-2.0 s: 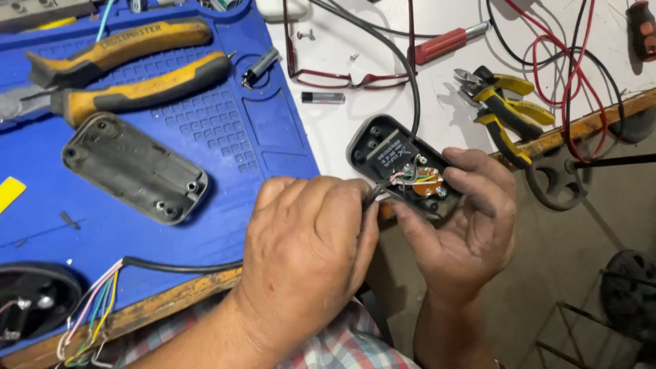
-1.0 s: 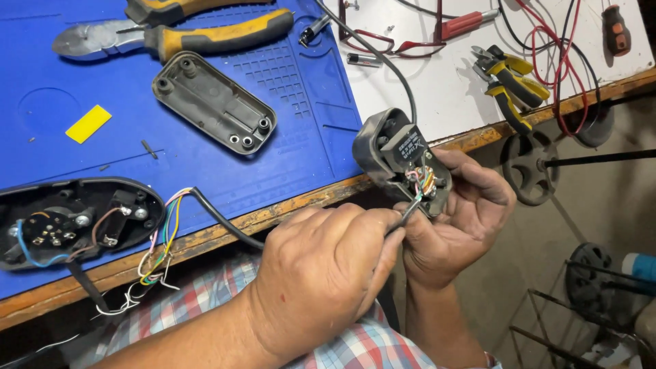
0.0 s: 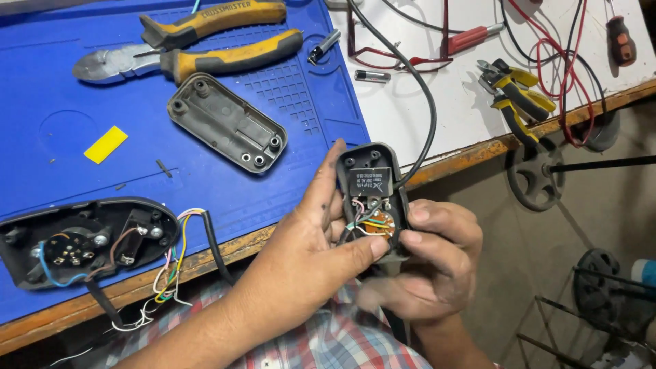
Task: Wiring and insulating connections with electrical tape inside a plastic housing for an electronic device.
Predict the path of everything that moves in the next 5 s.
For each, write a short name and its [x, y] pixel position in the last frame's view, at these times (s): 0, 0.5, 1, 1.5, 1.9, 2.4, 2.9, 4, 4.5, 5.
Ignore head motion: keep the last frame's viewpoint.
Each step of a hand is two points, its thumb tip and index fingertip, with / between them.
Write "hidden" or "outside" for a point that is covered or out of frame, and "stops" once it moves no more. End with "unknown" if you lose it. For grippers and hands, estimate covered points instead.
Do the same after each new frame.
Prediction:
black plastic housing with capacitor and wiring: [372, 200] [365, 212] [368, 213] [372, 216] [376, 213] [374, 215] [375, 215] hidden [411, 137] [411, 137]
left hand: [384, 242]/[340, 141] [359, 241]/[360, 152] [358, 240]/[382, 161] [360, 255]/[358, 141] [372, 257]/[348, 149] [373, 261]/[345, 149] [369, 254]/[350, 147] [384, 254]/[374, 158] outside/[351, 333] outside
right hand: [361, 303]/[414, 236] [410, 189]/[414, 173] [416, 198]/[427, 185] [418, 207]/[436, 209] [415, 206]/[439, 202] [416, 199]/[432, 183] [418, 196]/[436, 181] unknown

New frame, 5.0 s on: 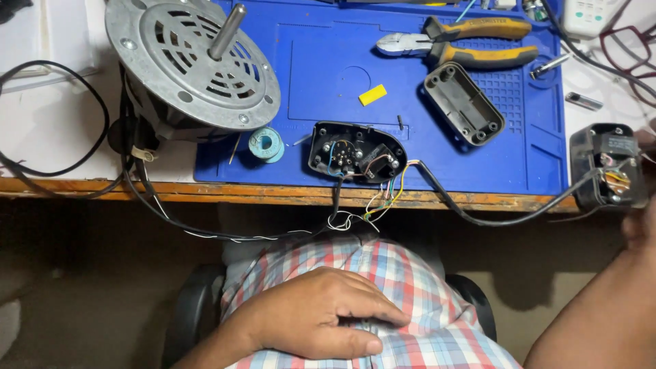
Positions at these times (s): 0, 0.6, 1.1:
left hand: [379, 347]/[409, 323] [233, 319]/[283, 313] [125, 292]/[176, 326]

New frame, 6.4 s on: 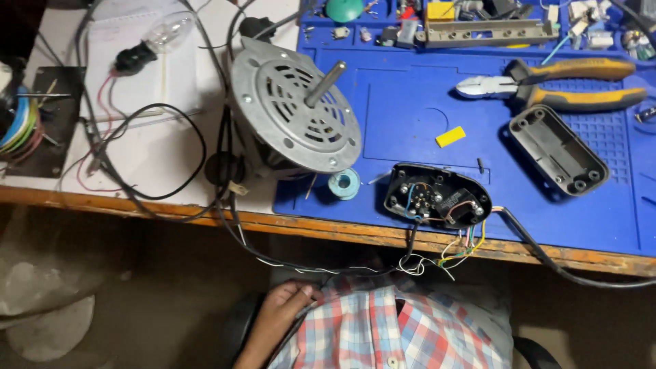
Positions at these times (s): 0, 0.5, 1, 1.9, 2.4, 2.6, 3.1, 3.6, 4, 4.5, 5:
black cable bundle with colored wire ends: [343, 271] [343, 271] [341, 276] [328, 287] [325, 292] [323, 292] [330, 287] [325, 280] [317, 277] [356, 279] [378, 275]
left hand: [312, 293]/[321, 297] [232, 241]/[228, 219] [248, 252]/[221, 219] [225, 247]/[228, 240] [226, 248]/[224, 247] [222, 254]/[218, 253] [225, 252]/[229, 244] [220, 249]/[211, 237] [205, 253]/[179, 240] [357, 295]/[353, 283] [373, 293]/[370, 284]

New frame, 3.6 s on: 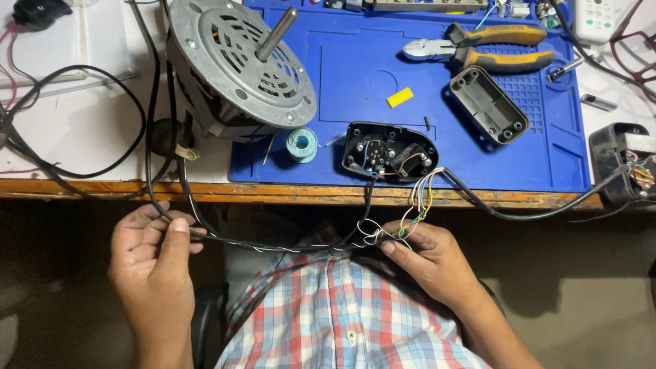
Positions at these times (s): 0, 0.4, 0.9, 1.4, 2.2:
black cable bundle with colored wire ends: [292, 248] [284, 247] [323, 242] [344, 235] [324, 235]
light blue solder spool: [300, 145] [300, 145] [300, 145] [300, 145] [385, 74]
left hand: [176, 223]/[164, 211] [160, 228]/[126, 215] [328, 248]/[323, 238] [344, 243]/[340, 236] [368, 92]/[365, 102]
right hand: [384, 244]/[376, 239] [384, 240]/[374, 229] [410, 235]/[396, 231] [412, 235]/[399, 229] [412, 250]/[401, 242]

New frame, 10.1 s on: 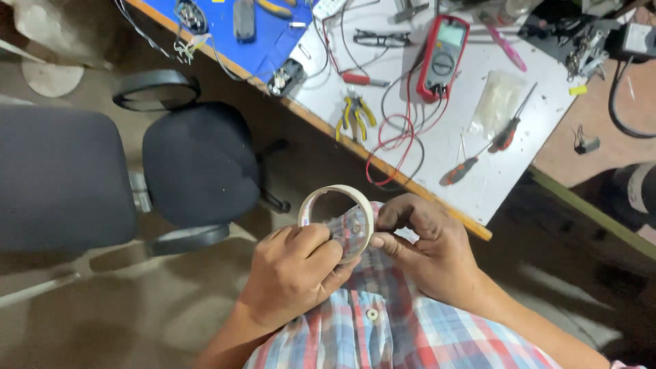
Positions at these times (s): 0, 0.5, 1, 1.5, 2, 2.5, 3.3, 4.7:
roll of white tape: [336, 223] [362, 107] [343, 52] [257, 113] [260, 83] [279, 111] hidden outside
small piece of white tape: hidden hidden hidden hidden hidden hidden [187, 151] [178, 66]
left hand: [358, 252]/[327, 263] [366, 156]/[336, 160] [325, 118]/[313, 101] [250, 165]/[233, 144] [243, 117]/[233, 106] [259, 139]/[252, 118] [182, 143]/[189, 147] [152, 37]/[151, 25]
right hand: [371, 239]/[380, 223] [376, 153]/[387, 150] [354, 111]/[365, 116] [285, 165]/[287, 170] [274, 132]/[274, 131] [276, 157]/[273, 162] [192, 157]/[193, 157] [175, 72]/[184, 67]

